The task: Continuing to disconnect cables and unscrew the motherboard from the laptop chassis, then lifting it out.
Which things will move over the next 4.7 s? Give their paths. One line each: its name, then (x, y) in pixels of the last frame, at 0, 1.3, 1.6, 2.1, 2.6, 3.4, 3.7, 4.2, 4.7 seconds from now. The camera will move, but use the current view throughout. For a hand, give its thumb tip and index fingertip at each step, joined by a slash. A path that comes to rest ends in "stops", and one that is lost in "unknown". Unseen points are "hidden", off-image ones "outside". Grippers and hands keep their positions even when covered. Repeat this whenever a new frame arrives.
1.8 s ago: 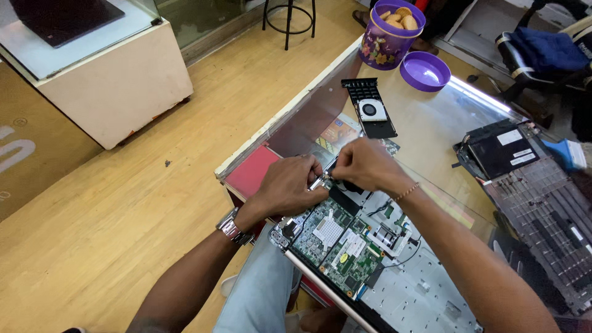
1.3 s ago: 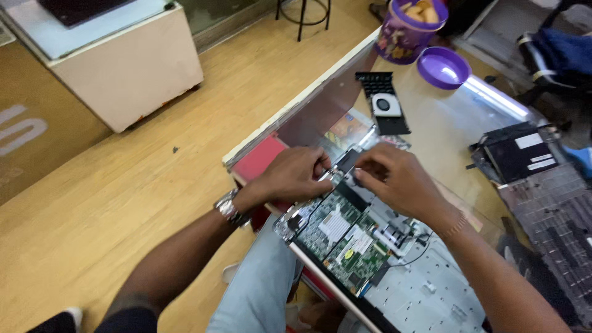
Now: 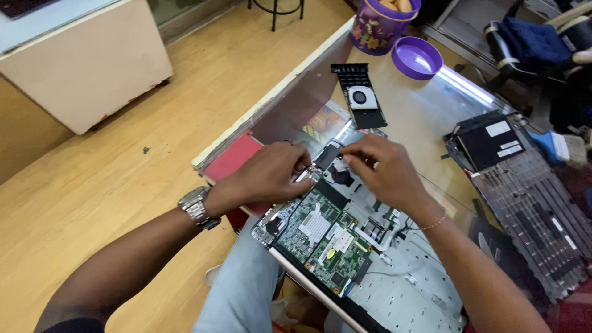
right hand: (346, 158)/(342, 152) (491, 274)/(496, 269) (502, 268)/(510, 272) (431, 225)/(417, 211) (332, 178)/(327, 170) (331, 186)/(325, 181) (333, 189)/(331, 183) (335, 186)/(329, 179) (328, 190)/(329, 183)

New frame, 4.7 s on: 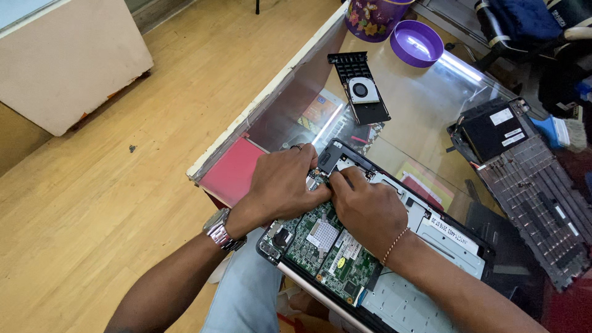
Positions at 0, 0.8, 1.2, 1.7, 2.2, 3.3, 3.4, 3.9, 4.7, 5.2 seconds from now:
metal table knife: hidden hidden (454, 187) (440, 167) (431, 163) (447, 190) (442, 196) (434, 200) (424, 211) (424, 210)
right hand: (334, 191)/(334, 184) (336, 190)/(338, 186) (337, 166)/(332, 169) (329, 167)/(337, 173) (324, 167)/(335, 165) (337, 176)/(334, 178) (340, 176)/(330, 175) (337, 175)/(329, 168) (332, 184)/(333, 178) (331, 181)/(338, 183)

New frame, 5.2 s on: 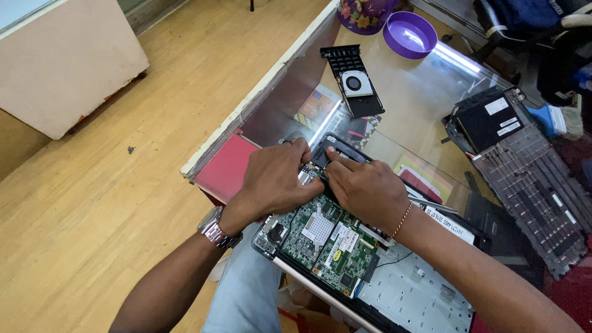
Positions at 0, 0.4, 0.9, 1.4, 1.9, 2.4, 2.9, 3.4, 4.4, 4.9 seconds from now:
metal table knife: (418, 201) (417, 201) (412, 207) (412, 207) hidden hidden hidden hidden (471, 188) (471, 188)
left hand: (318, 180)/(306, 165) (320, 180)/(306, 166) (320, 180)/(306, 165) (318, 182)/(306, 168) (320, 183)/(305, 168) (322, 177)/(309, 161) (333, 170)/(330, 172) (337, 160)/(338, 157) (311, 176)/(315, 168) (306, 177)/(306, 167)
right hand: (325, 175)/(332, 176) (324, 174)/(332, 177) (321, 180)/(329, 183) (327, 177)/(334, 169) (357, 169)/(354, 165) (495, 231)/(495, 225) (492, 238)/(496, 233) (491, 241)/(496, 237) (494, 216)/(504, 212) (321, 169)/(323, 165)

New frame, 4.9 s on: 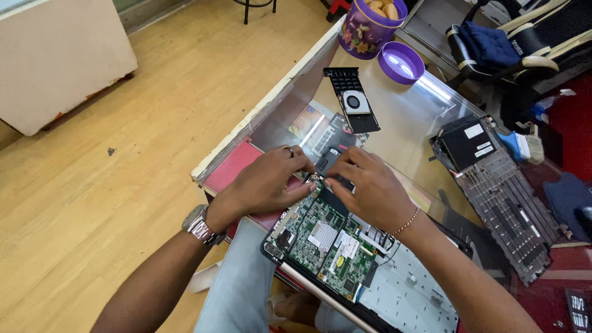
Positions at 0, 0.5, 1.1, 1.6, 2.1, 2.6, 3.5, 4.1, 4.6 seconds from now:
open laptop chassis with green motherboard: (370, 252) (371, 253) (368, 252) (368, 251) (364, 253) (363, 255) stops
left hand: (313, 186)/(311, 176) (313, 186)/(311, 175) (313, 187)/(312, 176) (313, 196)/(312, 175) stops
right hand: (327, 179)/(328, 175) (327, 177)/(333, 180) (334, 177)/(336, 182) (327, 178)/(322, 171) (325, 178)/(320, 174) (326, 173)/(324, 171) (334, 166)/(337, 169) (336, 165)/(337, 167) (331, 177)/(334, 175)

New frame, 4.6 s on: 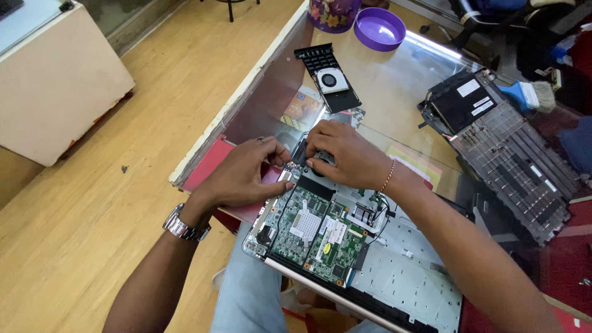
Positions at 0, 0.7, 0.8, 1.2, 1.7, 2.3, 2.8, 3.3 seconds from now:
open laptop chassis with green motherboard: (358, 239) (367, 219) (368, 220) (365, 220) (353, 232) (332, 221) (325, 215) (325, 215)
metal table knife: (448, 166) (448, 166) (448, 166) (448, 166) (466, 208) (482, 246) (482, 246) (478, 251)
left hand: (289, 187)/(286, 165) (292, 182)/(288, 163) (294, 182)/(288, 162) (265, 192)/(268, 189) (282, 271)/(265, 205) (219, 217)/(241, 200) (210, 213)/(222, 200) (237, 174)/(240, 172)
right hand: (308, 162)/(311, 159) (329, 239)/(324, 200) (326, 253)/(325, 199) (316, 274)/(313, 199) (383, 213)/(386, 168) (518, 289)/(524, 279) (534, 285)/(534, 280) outside

